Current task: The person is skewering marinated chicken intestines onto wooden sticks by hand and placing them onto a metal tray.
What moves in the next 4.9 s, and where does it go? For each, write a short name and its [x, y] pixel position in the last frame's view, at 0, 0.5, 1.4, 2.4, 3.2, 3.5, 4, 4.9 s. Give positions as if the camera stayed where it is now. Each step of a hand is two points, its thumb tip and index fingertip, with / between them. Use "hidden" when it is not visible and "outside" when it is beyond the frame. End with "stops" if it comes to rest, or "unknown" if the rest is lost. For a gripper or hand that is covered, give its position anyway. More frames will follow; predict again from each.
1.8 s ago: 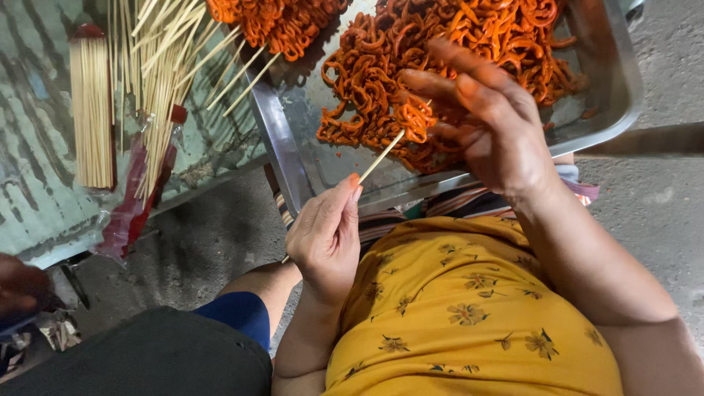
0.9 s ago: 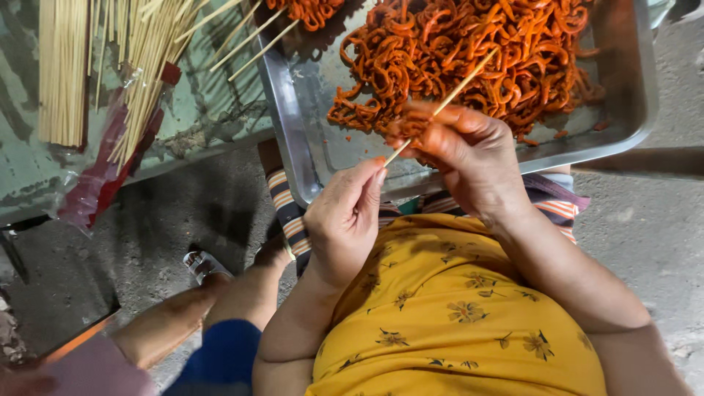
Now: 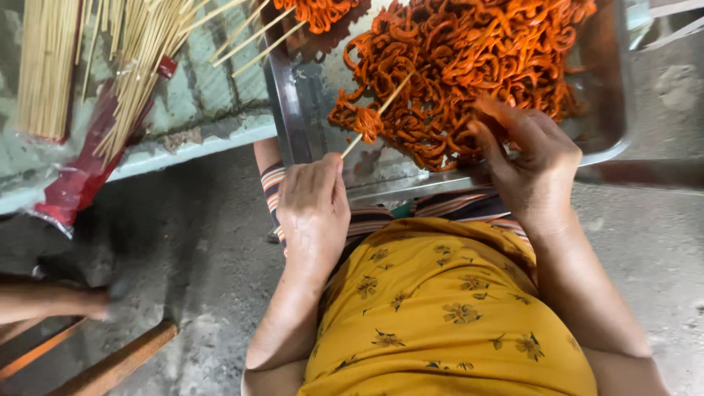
wooden skewer: [344, 153] [360, 167] [348, 144] [358, 139] [372, 151] [359, 146] [363, 144] [364, 143]
short orange chicken intestine strand: [367, 123] [386, 139] [367, 121] [378, 116] [388, 132] [376, 124] stops
left hand: [339, 168]/[338, 163] [356, 175]/[353, 168] [339, 157]/[338, 150] [346, 156]/[343, 148] [359, 168]/[356, 167] [345, 165]/[342, 160] [350, 164]/[345, 157] [350, 162]/[347, 154]
right hand: [473, 127]/[482, 109] [472, 140]/[479, 131] [537, 118]/[540, 102] [487, 99]/[493, 76] [510, 121]/[510, 101] [525, 103]/[525, 87] [566, 70]/[575, 45] [536, 68]/[535, 53]

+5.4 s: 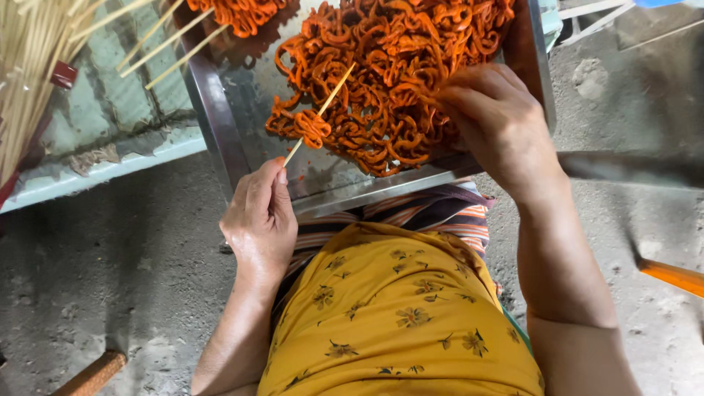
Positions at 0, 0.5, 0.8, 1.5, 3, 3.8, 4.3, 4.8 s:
wooden skewer: [295, 148] [294, 152] [296, 153] [294, 159] [296, 148] [298, 137] [299, 141] [316, 155]
short orange chicken intestine strand: [311, 128] [311, 130] [316, 128] [317, 131] [311, 126] [313, 120] [313, 124] [336, 139]
long orange chicken intestine strand: hidden hidden [449, 80] [536, 9] [508, 43] [457, 95] [416, 108] [427, 104]
left hand: [281, 171]/[275, 165] [281, 170]/[277, 161] [284, 169]/[280, 163] [286, 170]/[281, 163] [283, 170]/[278, 161] [282, 165]/[278, 157] [283, 167]/[280, 157] [299, 172]/[297, 162]
right hand: [441, 105]/[448, 97] [458, 96]/[435, 74] [448, 84]/[453, 69] outside outside [457, 100]/[456, 82] [412, 120]/[415, 106] [444, 95]/[434, 85]

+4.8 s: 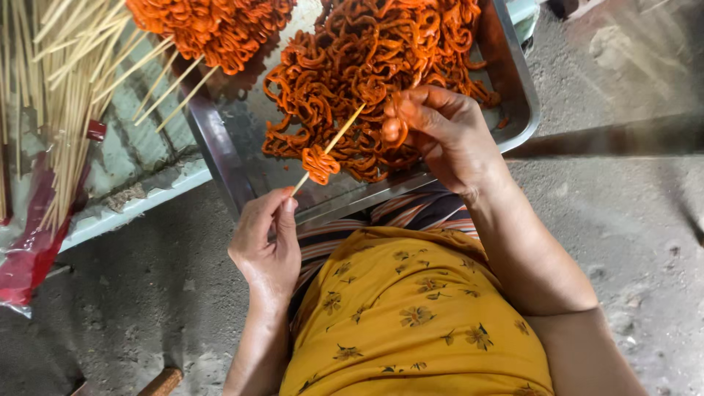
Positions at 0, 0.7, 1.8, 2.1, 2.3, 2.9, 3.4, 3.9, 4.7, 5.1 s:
wooden skewer: [303, 181] [315, 181] [310, 190] [312, 196] [308, 201] [297, 196] [299, 200] [300, 197] [301, 201] [305, 194]
short orange chicken intestine strand: [319, 164] [332, 165] [326, 172] [327, 178] [330, 174] [312, 177] [318, 177] stops
long orange chicken intestine strand: [396, 119] [386, 110] [379, 120] [375, 126] [371, 128] [358, 123] [365, 118] [370, 124] stops
left hand: [289, 198]/[286, 190] [301, 201]/[295, 193] [292, 214]/[288, 200] [297, 223]/[292, 208] [297, 221]/[294, 208] [282, 216]/[275, 208] [288, 217]/[283, 206] stops
right hand: [410, 109]/[401, 99] [407, 102]/[391, 97] [396, 112]/[389, 101] [390, 125]/[385, 111] [383, 126]/[380, 111] [389, 132]/[367, 141] [396, 114]/[381, 109] [393, 118]/[382, 111] [395, 106]/[397, 109] [392, 111]/[386, 104]

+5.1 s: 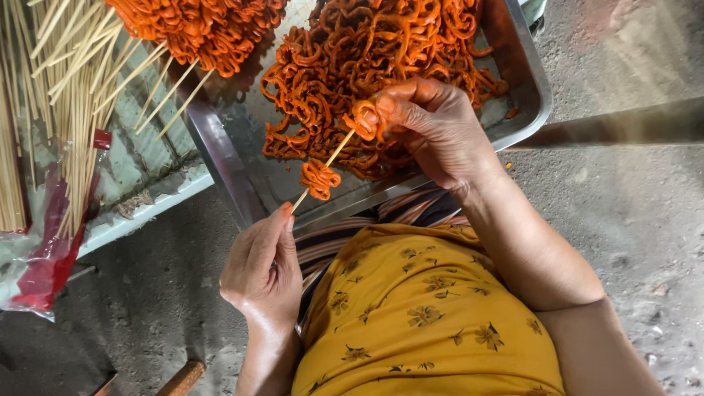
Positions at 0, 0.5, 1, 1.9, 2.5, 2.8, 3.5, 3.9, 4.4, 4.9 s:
short orange chicken intestine strand: [319, 178] [324, 178] [333, 176] [323, 177] [328, 178] [330, 181] [327, 178] [327, 178] [331, 175] [310, 177]
long orange chicken intestine strand: [368, 119] [372, 123] [369, 131] [363, 129] [372, 130] [371, 132] [369, 130] [372, 133] [366, 126] [345, 129]
left hand: [291, 218]/[283, 209] [294, 218]/[286, 208] [308, 219]/[298, 208] [293, 216]/[286, 207] [296, 216]/[290, 205] [302, 224]/[293, 212] [297, 216]/[290, 206] [299, 215]/[289, 206] [299, 214]/[291, 205] [284, 215]/[276, 207]
right hand: [393, 104]/[387, 96] [394, 113]/[390, 101] [381, 126]/[379, 113] [409, 106]/[410, 97] [401, 111]/[391, 102] [397, 116]/[389, 106] [395, 118]/[396, 104] [398, 120]/[395, 111] [381, 136]/[377, 107] [415, 113]/[421, 106]

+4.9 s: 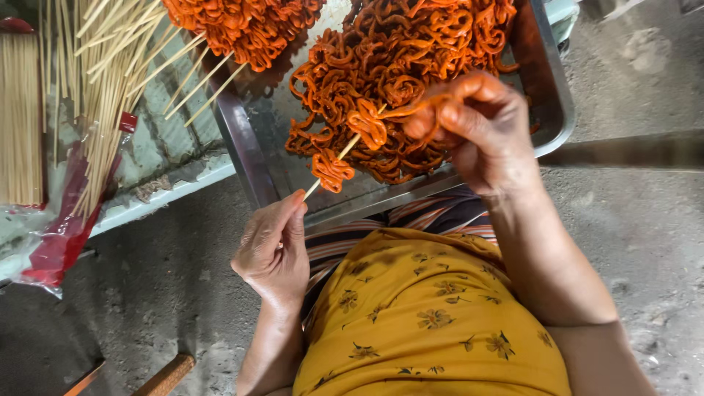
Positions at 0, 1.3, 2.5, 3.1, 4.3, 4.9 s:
wooden skewer: [313, 186] [319, 185] [326, 184] [333, 183] [324, 188] [330, 188]
short orange chicken intestine strand: [331, 169] [340, 164] [347, 164] [353, 163] [344, 168] [348, 171]
long orange chicken intestine strand: [372, 123] [387, 117] [388, 127] [371, 140] [359, 143] [371, 143]
left hand: [302, 206]/[296, 196] [310, 204]/[302, 195] [315, 202]/[309, 190] [322, 204]/[313, 192] [316, 211]/[309, 198] [314, 209]/[307, 199]
right hand: [444, 111]/[449, 105] [427, 111]/[414, 98] [404, 124]/[406, 106] [415, 106]/[403, 98] [394, 122]/[398, 105] [398, 129]/[383, 95]

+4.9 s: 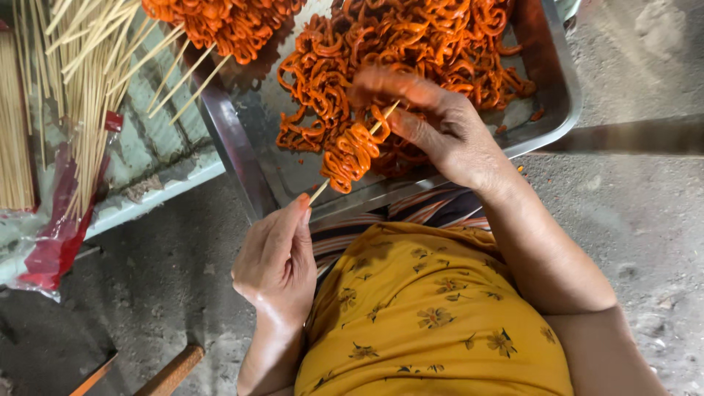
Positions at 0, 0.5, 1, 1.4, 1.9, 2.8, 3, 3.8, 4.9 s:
right hand: [393, 122]/[375, 86] [415, 101]/[404, 88] [415, 105]/[408, 90] [395, 119]/[395, 103] [409, 109]/[391, 112] [394, 122]/[379, 101] [413, 116]/[402, 107] [394, 140]/[378, 115] [413, 112]/[401, 101]

